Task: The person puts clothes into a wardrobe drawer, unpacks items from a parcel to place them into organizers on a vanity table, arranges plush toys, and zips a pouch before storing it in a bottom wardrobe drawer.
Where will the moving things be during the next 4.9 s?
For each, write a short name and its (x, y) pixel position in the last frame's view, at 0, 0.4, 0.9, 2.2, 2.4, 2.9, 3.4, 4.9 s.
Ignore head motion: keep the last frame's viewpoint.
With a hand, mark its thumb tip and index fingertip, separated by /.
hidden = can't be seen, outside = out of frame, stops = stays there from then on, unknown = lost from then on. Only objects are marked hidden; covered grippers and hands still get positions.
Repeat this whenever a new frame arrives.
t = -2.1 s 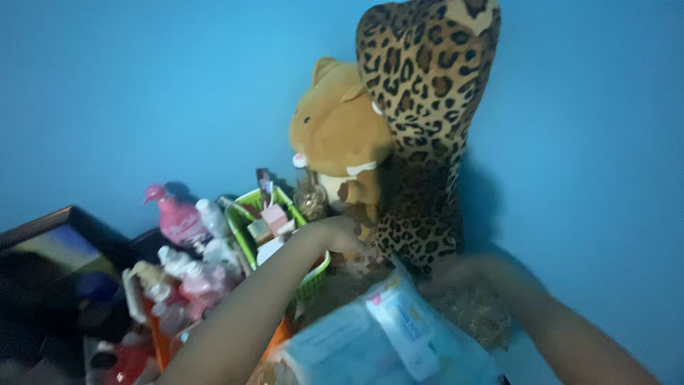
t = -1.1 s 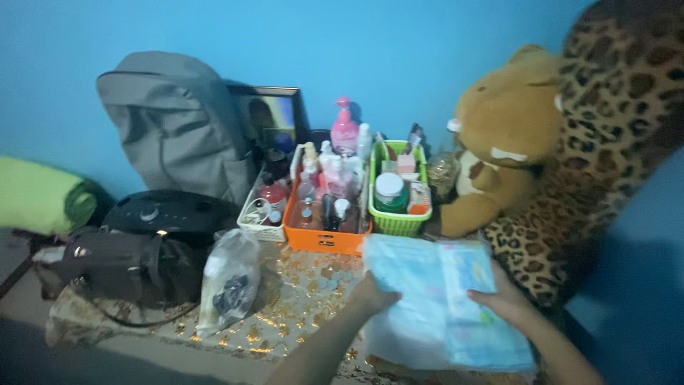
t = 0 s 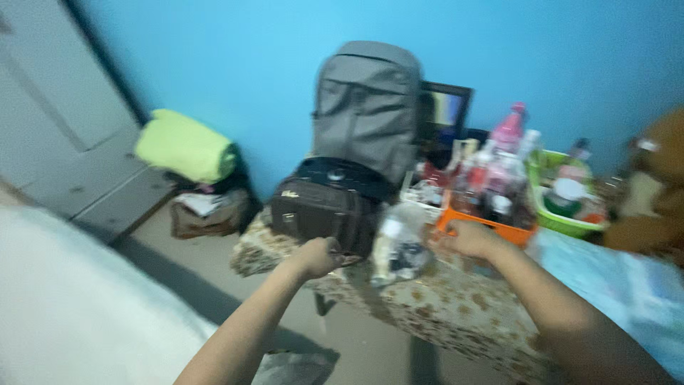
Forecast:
left hand: (343, 261)/(335, 251) (219, 279)/(215, 271) outside outside outside outside outside outside
right hand: (441, 245)/(451, 233) (265, 245)/(265, 237) (78, 325)/(79, 313) outside outside outside outside outside

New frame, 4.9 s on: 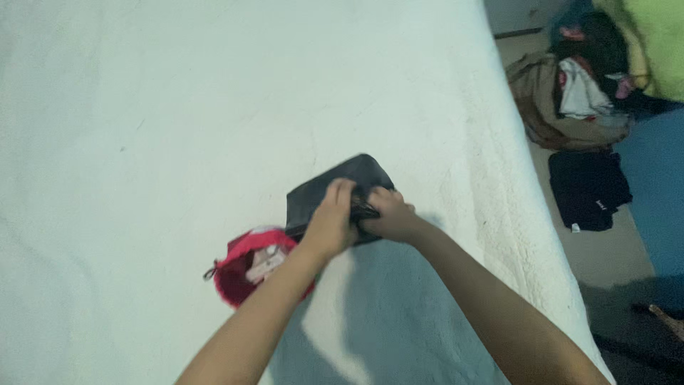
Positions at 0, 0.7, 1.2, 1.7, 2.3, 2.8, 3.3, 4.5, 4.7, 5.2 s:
black zippered pouch: (340, 198) (352, 206) (354, 209) (345, 205) (355, 209) (356, 213) (358, 209) (350, 217) (363, 214) (366, 229)
red floral drawstring pouch: (256, 265) (256, 265) (256, 265) (256, 265) (256, 265) (256, 265) (256, 265) (273, 289) (263, 285) (217, 340)
left hand: (350, 220)/(354, 189) (333, 216)/(331, 213) (326, 212)/(334, 208) (345, 222)/(335, 209) (332, 220)/(336, 217) (345, 231)/(335, 214) (342, 215)/(337, 216) (269, 226)/(269, 212) (243, 252)/(239, 233) (232, 261)/(225, 267)
right hand: (363, 226)/(365, 206) (351, 227)/(351, 212) (342, 214)/(348, 213) (349, 226)/(352, 215) (347, 223)/(356, 216) (340, 215)/(349, 221) (349, 220)/(347, 204) (384, 208)/(400, 178) (406, 219)/(418, 185) (258, 279)/(261, 248)

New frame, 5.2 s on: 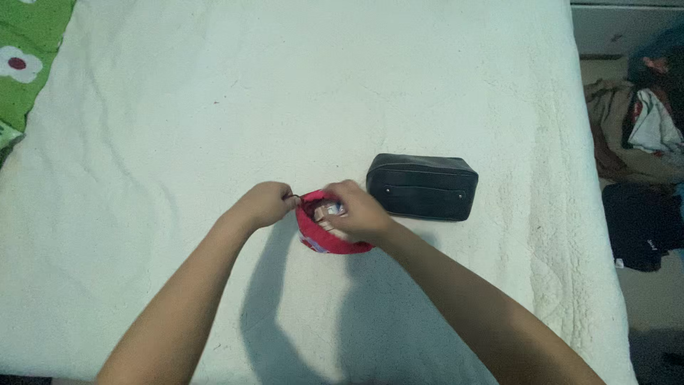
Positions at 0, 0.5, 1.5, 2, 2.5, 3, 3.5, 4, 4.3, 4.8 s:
black zippered pouch: (422, 187) (422, 187) (418, 199) (482, 261) hidden hidden hidden outside outside outside
red floral drawstring pouch: (329, 225) (289, 239) (324, 240) (355, 297) hidden hidden hidden hidden hidden hidden
left hand: (299, 200)/(289, 207) (297, 162)/(287, 173) (316, 210)/(308, 211) (350, 203)/(354, 197) unknown
right hand: (324, 216)/(325, 193) (335, 213)/(342, 212) (428, 222)/(425, 202) (480, 225)/(480, 195) outside unknown

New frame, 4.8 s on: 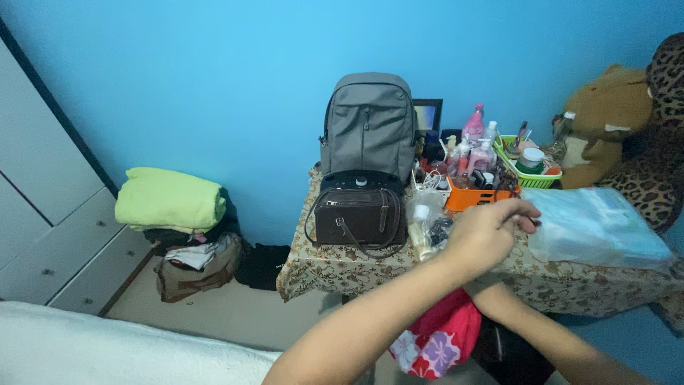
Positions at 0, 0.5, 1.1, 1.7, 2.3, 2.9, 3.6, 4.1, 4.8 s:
black zippered pouch: (511, 353) (522, 344) (408, 254) (323, 157) (284, 146) (171, 169) (83, 228) outside (5, 304)
red floral drawstring pouch: (438, 334) (437, 305) (329, 242) (251, 173) (179, 184) (93, 240) (23, 325) outside outside
left hand: (512, 221)/(533, 213) (468, 183)/(482, 171) (373, 212)/(353, 181) (252, 131)/(226, 118) (171, 144)/(150, 140) (74, 209)/(55, 209) outside (13, 334)/outside (84, 269)/(75, 273)
right hand: (457, 270)/(451, 252) (466, 249)/(468, 266) (362, 180)/(359, 185) (296, 105)/(290, 107) (257, 102)/(253, 113) (150, 147)/(152, 154) (61, 226)/(64, 227) outside (93, 241)/(92, 243)

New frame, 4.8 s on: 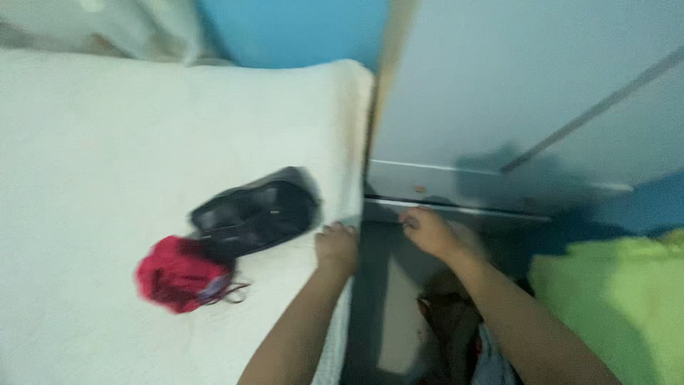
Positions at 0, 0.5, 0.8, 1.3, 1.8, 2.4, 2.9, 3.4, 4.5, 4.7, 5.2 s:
white wardrobe drawer: (460, 217) (460, 217) (451, 223) (453, 228) (451, 237) (450, 241) (449, 239) (447, 248) (449, 263) stops
clear plastic bag with cream item: hidden hidden hidden hidden (398, 212) (398, 212) (398, 212) (398, 212) (406, 228) (406, 229) (419, 228)
left hand: (352, 251)/(346, 233) (393, 238)/(393, 223) (393, 223)/(394, 206) (393, 221)/(395, 203) (393, 224)/(392, 217) (392, 229)/(391, 222) (393, 227)/(394, 221) (392, 237)/(392, 231) (449, 267)/(425, 241) (447, 268)/(426, 238) (446, 274)/(440, 247)
right hand: (405, 230)/(403, 222) (479, 247)/(483, 234) (482, 229)/(481, 210) (486, 228)/(483, 209) (479, 237)/(479, 227) (479, 242)/(480, 234) (481, 240)/(482, 230) (481, 254)/(482, 244) (470, 269)/(476, 263) stops

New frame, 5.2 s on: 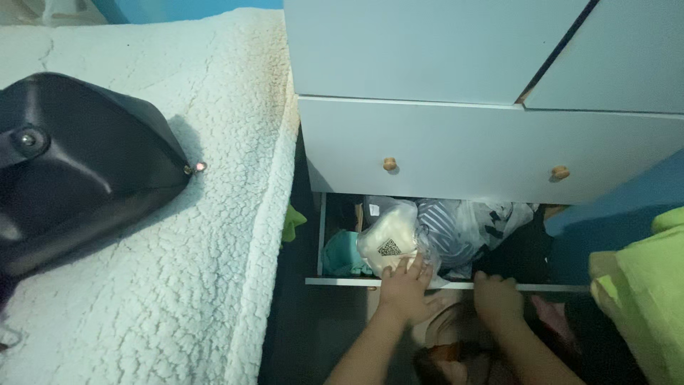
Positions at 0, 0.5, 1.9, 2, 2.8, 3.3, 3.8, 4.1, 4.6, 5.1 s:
white wardrobe drawer: (449, 287) (440, 292) (433, 292) (432, 292) (444, 295) (436, 293) stops
clear plastic bag with cream item: (393, 240) (383, 238) (313, 227) (315, 228) (390, 222) (368, 223) (360, 220) (355, 217) (356, 227) (356, 227)
striped garment in plastic packet: (446, 230) (446, 230) (446, 230) (446, 230) (446, 230) (446, 230) (446, 230) (446, 230) (456, 235) (483, 226)
left hand: (443, 304)/(428, 264) (404, 251)/(365, 215) (308, 244)/(288, 236) (311, 242)/(293, 233) (398, 218)/(372, 192) (367, 232)/(343, 201) (387, 235)/(379, 230) (381, 232)/(370, 227) (442, 270)/(413, 271) (459, 238)/(459, 242)
right hand: (483, 291)/(487, 287) (480, 299)/(484, 291) (490, 324)/(490, 290) (484, 303)/(490, 288) (491, 302)/(493, 292) (487, 299)/(489, 291) (486, 298)/(489, 289) (484, 301)/(487, 290) (488, 316)/(486, 295) (472, 311)/(482, 295)

